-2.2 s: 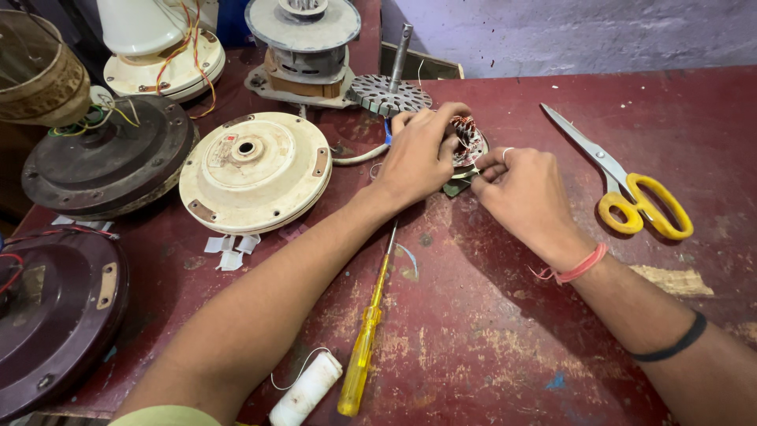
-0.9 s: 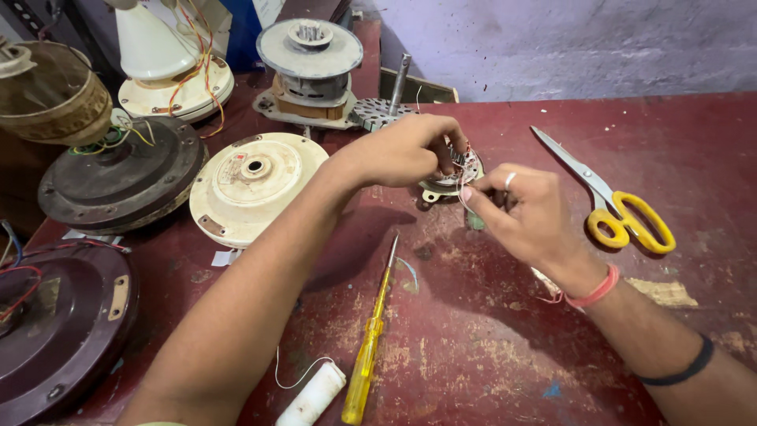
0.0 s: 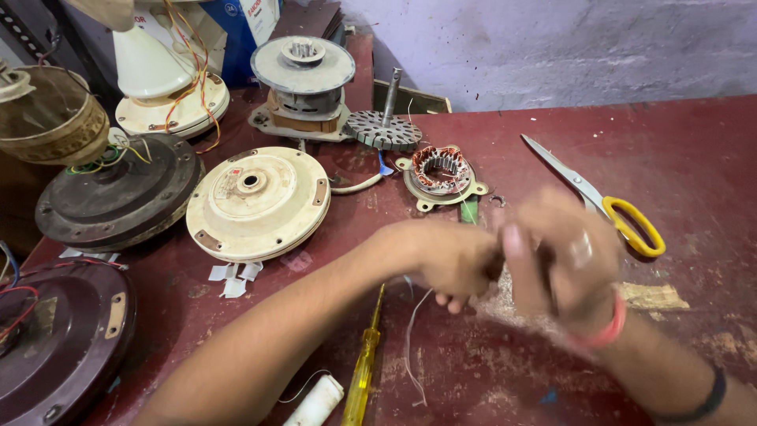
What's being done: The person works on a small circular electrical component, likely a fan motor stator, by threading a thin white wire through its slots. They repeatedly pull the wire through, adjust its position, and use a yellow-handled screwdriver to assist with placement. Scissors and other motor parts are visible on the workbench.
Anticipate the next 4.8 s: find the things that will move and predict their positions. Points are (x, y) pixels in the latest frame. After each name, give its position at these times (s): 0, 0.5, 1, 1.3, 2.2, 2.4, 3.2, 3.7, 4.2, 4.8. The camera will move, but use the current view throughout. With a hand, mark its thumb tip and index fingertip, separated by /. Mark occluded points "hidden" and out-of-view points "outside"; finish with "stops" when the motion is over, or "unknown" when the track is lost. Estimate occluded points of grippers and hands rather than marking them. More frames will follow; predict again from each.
small copper-wound motor stator: (440, 175) (440, 175) (449, 174) (447, 169) (448, 172) (450, 173) (450, 175) (453, 180) (453, 184) (443, 178)
thin white lacing thread: (413, 325) (480, 240) (436, 226) (415, 234) (419, 231) (420, 231) (418, 235) (415, 240) (425, 230) (534, 173)
left hand: (486, 291)/(469, 300) (518, 392)/(488, 368) (445, 180)/(442, 176) (448, 186)/(445, 181) (451, 183)/(450, 176) (451, 185)/(447, 181) (451, 184)/(447, 178) (450, 171)/(444, 170) (451, 184)/(482, 165) (451, 233)/(461, 232)
right hand: (513, 220)/(503, 210) (466, 204)/(470, 202) (470, 201)/(483, 208) (454, 203)/(454, 222) (428, 247)/(432, 246) (429, 247)/(433, 246) (419, 248)/(427, 248) (421, 261)/(422, 251) (473, 211)/(479, 200) (598, 127)/(600, 137)

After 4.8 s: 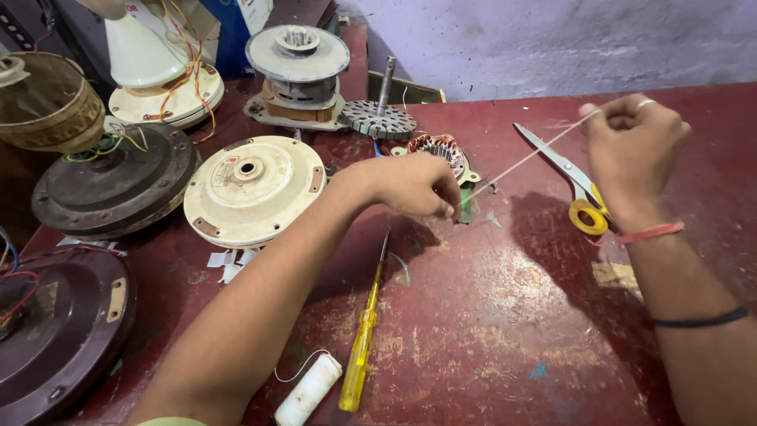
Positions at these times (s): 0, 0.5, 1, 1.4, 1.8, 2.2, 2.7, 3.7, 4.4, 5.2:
thin white lacing thread: (530, 155) (479, 214) (503, 245) (530, 236) (457, 188) (453, 234) (443, 237) (466, 205) (462, 181) (423, 299)
left hand: (447, 216)/(457, 215) (501, 307)/(491, 287) (537, 342)/(590, 258) (502, 344)/(480, 327) (440, 272)/(433, 273) (412, 167)/(422, 163) (444, 159)/(445, 173) (447, 150)/(448, 157) (455, 201)/(451, 210) (451, 259)/(444, 259)
right hand: (594, 108)/(596, 119) (606, 131)/(589, 130) (510, 250)/(514, 259) (528, 155)/(525, 163) (486, 169)/(487, 176) (469, 175)/(472, 182) (452, 173)/(455, 177) (466, 176)/(459, 145) (471, 166)/(477, 181) (459, 380)/(458, 350)

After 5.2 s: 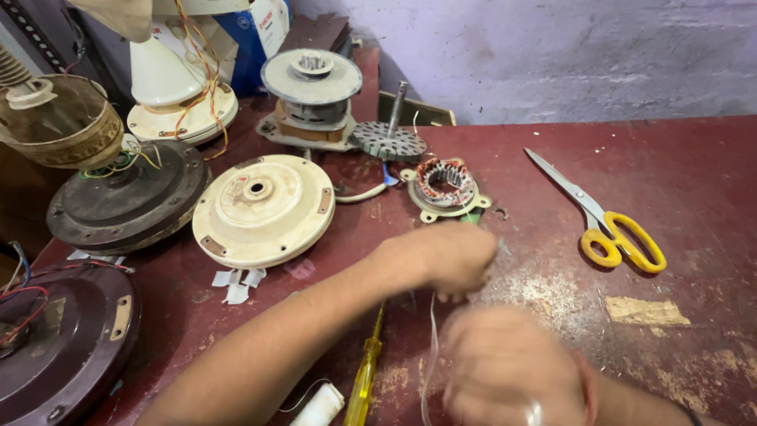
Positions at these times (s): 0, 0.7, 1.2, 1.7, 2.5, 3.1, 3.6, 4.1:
thin white lacing thread: (433, 331) (445, 291) (421, 305) (416, 313) (415, 315) (418, 322) (478, 268) (514, 197)
left hand: (461, 289)/(454, 288) (448, 211)/(409, 203) (449, 201)/(450, 193) (448, 199)/(445, 192) (449, 199)/(447, 193) (450, 198)/(448, 187) (466, 235)/(466, 226) (475, 242)/(465, 236)
right hand: (471, 423)/(469, 390) (442, 268)/(443, 253) (427, 276)/(436, 276) (433, 290)/(436, 292) (428, 291)/(433, 289) (416, 299)/(426, 295) (491, 203)/(504, 214) (566, 159)/(559, 163)

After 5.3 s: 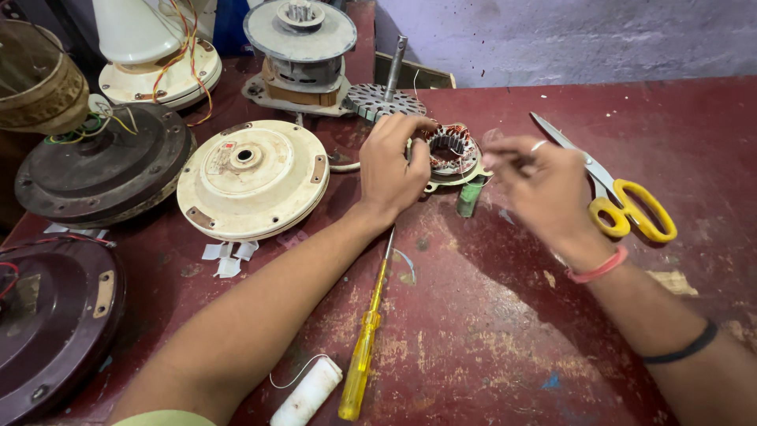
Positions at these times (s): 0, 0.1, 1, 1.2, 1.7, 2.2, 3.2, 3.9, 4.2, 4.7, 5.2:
left hand: (418, 139)/(430, 127) (422, 140)/(430, 134) (432, 149)/(434, 144) (431, 149)/(434, 144) (432, 148)/(433, 143) (432, 149)/(435, 143) (440, 155)/(450, 143) (443, 159)/(455, 143) (443, 159)/(455, 145) (440, 156)/(453, 139) (440, 157)/(448, 141)
right hand: (488, 157)/(486, 148) (473, 171)/(472, 160) (467, 179)/(460, 167) (468, 180)/(460, 171) (469, 174)/(466, 164) (466, 181)/(462, 175) (466, 176)/(462, 167) (466, 179)/(458, 165) (468, 173)/(467, 167) (461, 173)/(464, 167) (468, 176)/(471, 172)

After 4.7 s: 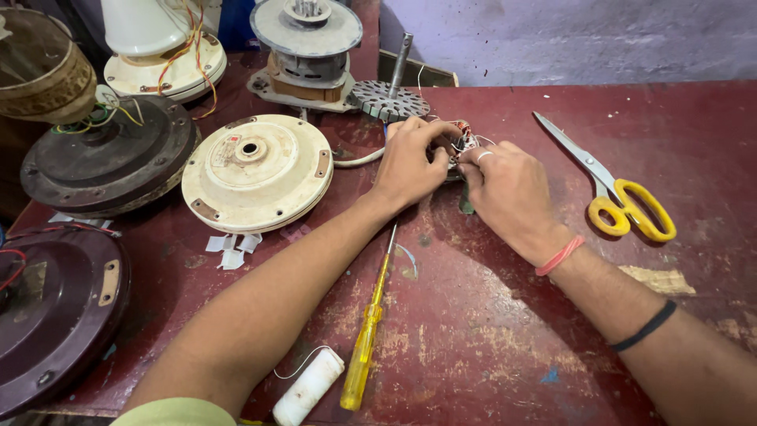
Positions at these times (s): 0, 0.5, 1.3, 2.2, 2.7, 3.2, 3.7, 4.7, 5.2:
small copper-wound motor stator: (461, 144) (459, 147) (457, 144) (462, 152) (458, 160) (453, 168) (448, 159) (448, 159) (459, 151)
thin white lacing thread: (479, 140) (481, 141) (482, 142) (456, 193) (429, 201) (479, 150) (445, 205) (365, 278) (378, 240)
left hand: (444, 151)/(457, 135) (443, 152)/(452, 137) (452, 149)/(456, 119) (456, 145)/(456, 133) (432, 133)/(438, 126) (461, 165)/(473, 170) (447, 124)/(426, 139) (425, 262)/(416, 261) (427, 187)/(412, 174)
right hand: (464, 168)/(467, 162) (471, 171)/(475, 167) (459, 176)/(462, 162) (460, 173)/(454, 173) (434, 232)/(444, 233) (500, 151)/(498, 169) (426, 268)/(439, 270) (465, 187)/(460, 200) (445, 206)/(445, 197)

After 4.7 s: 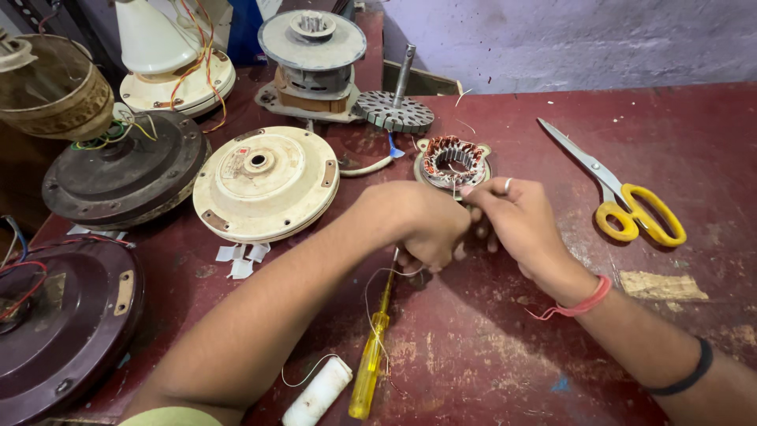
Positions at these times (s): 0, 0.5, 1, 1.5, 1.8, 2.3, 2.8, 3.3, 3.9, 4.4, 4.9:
small copper-wound motor stator: (454, 163) (463, 157) (464, 160) (465, 161) (465, 162) (464, 161) (466, 164) (469, 165) (469, 165) (471, 165) (462, 162)
thin white lacing thread: (373, 284) (385, 246) (381, 253) (392, 261) (387, 258) (385, 254) (388, 257) (389, 257) (385, 263) (446, 211) (405, 240)
left hand: (431, 268)/(423, 266) (432, 193)/(417, 180) (446, 175)/(449, 168) (463, 176)/(462, 169) (461, 176)/(461, 167) (461, 173)/(462, 165) (463, 174)/(458, 166) (459, 175)/(464, 170) (452, 172)/(458, 169) (450, 169)/(459, 165) (426, 148)/(441, 150)
right hand: (470, 193)/(465, 205) (450, 212)/(451, 202) (442, 216)/(444, 216) (443, 220)/(445, 222) (437, 234)/(435, 230) (426, 244)/(427, 238) (423, 237)/(431, 236) (418, 250)/(421, 245) (426, 252)/(431, 251) (395, 311)/(409, 301) (463, 185)/(470, 161)

